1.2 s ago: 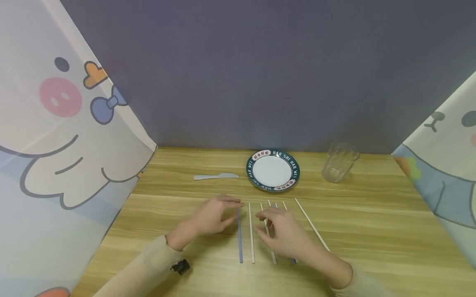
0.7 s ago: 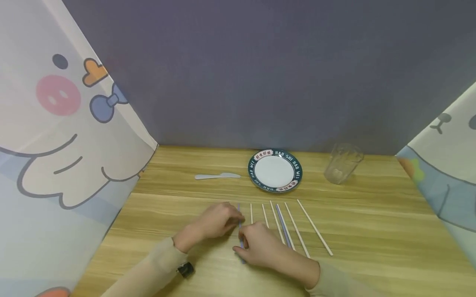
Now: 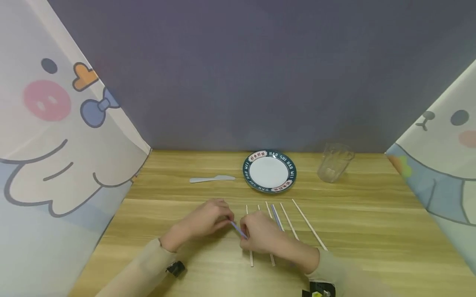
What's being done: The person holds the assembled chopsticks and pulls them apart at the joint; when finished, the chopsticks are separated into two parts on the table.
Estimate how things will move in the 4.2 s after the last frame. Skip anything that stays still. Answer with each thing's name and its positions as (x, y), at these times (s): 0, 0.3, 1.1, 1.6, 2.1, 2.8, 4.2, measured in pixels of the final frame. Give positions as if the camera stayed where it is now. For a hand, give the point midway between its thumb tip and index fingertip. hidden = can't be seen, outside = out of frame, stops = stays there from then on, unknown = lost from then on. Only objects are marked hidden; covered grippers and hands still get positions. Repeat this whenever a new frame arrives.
blue chopstick tip half: (232, 223) (234, 204) (254, 192) (255, 194) (238, 196) (223, 195) (218, 201)
blue chopstick handle half: (244, 236) (257, 206) (280, 193) (280, 195) (300, 190) (325, 193) (323, 202)
left hand: (231, 227) (240, 210) (261, 197) (259, 198) (243, 200) (227, 200) (222, 207)
right hand: (245, 244) (257, 214) (276, 198) (279, 199) (298, 194) (324, 197) (322, 206)

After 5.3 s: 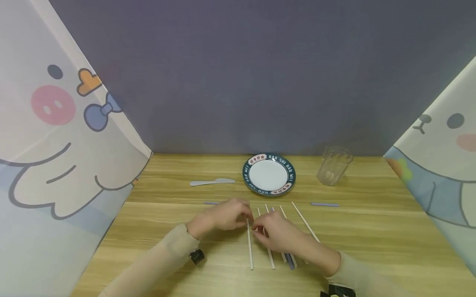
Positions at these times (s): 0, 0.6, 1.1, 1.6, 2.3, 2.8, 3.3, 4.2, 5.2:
white chopstick tip half: (248, 224) (247, 227) (246, 222) (254, 213) (257, 198) (258, 198) (259, 200) (259, 200) (232, 195)
white chopstick handle half: (251, 253) (251, 255) (264, 233) (271, 214) (275, 199) (276, 199) (278, 202) (278, 201) (315, 193)
left hand: (248, 228) (247, 235) (248, 229) (260, 220) (263, 205) stops
right hand: (254, 239) (248, 254) (264, 239) (265, 223) (269, 206) stops

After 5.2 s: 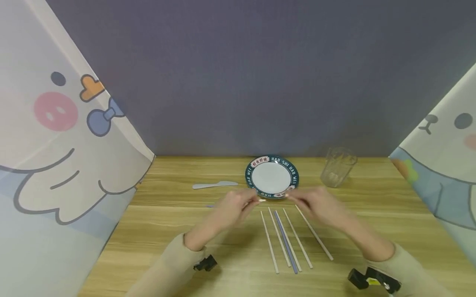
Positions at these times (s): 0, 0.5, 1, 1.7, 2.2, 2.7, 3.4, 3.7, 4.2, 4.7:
white chopstick tip half: (233, 199) (224, 198) (225, 208) (225, 217) (224, 217) (219, 218) (210, 220) stops
white chopstick handle half: (328, 196) (339, 195) (335, 209) (331, 218) (331, 219) (333, 220) (340, 223) stops
white chopstick tip half: (265, 225) (265, 225) (265, 225) (265, 225) (265, 225) (265, 225) (266, 229) (267, 230) (265, 233) (264, 213)
white chopstick handle half: (274, 257) (274, 257) (274, 257) (274, 257) (274, 257) (274, 257) (274, 258) (274, 258) (278, 260) (284, 221)

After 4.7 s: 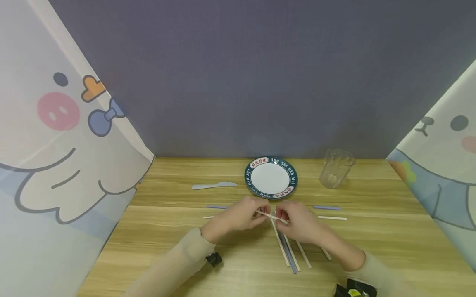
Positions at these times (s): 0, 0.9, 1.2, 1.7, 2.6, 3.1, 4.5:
white chopstick tip half: (263, 213) (264, 207) (264, 205) (266, 206) (267, 207) (244, 197) (224, 221)
white chopstick handle half: (283, 220) (283, 209) (284, 207) (286, 207) (287, 209) (308, 192) (334, 221)
left hand: (268, 221) (269, 213) (270, 212) (271, 213) (272, 213) (249, 205) (224, 227)
right hand: (280, 227) (281, 215) (281, 214) (284, 216) (286, 216) (304, 200) (334, 226)

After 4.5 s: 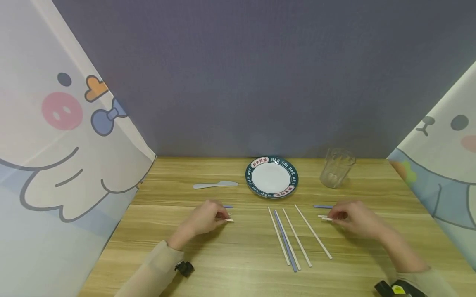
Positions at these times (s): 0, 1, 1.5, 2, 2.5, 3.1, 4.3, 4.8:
white chopstick tip half: (225, 219) hidden hidden (212, 216) stops
white chopstick tip half: (274, 221) (274, 221) (274, 221) (274, 221) (273, 227) (269, 217) (268, 212) (268, 210)
white chopstick handle half: (284, 251) (284, 251) (284, 251) (285, 251) (283, 252) (287, 219) (286, 212) (286, 210)
left hand: (225, 225) (236, 215) (263, 218) (274, 224) (271, 231) (274, 222) (276, 217) (276, 214)
right hand: (335, 225) (320, 225) (288, 232) (278, 240) (280, 249) (287, 226) (285, 221) (285, 219)

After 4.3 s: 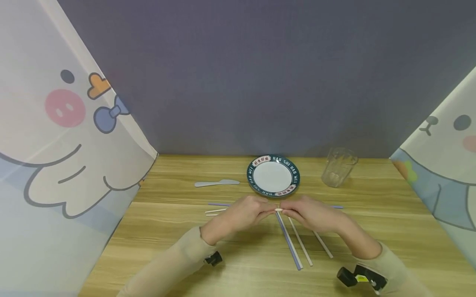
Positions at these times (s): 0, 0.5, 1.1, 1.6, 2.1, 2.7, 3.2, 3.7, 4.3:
white chopstick tip half: (270, 210) (270, 208) (271, 209) (272, 201) (273, 200) (274, 201) (273, 202) (260, 198) (229, 203)
white chopstick handle half: (288, 211) (288, 209) (289, 210) (289, 201) (290, 202) (291, 203) (291, 204) (305, 190) (344, 201)
left hand: (277, 215) (277, 213) (278, 213) (280, 205) (282, 206) (281, 207) (281, 209) (261, 203) (234, 207)
right hand: (287, 220) (287, 218) (289, 217) (285, 209) (289, 210) (289, 211) (290, 212) (312, 200) (345, 204)

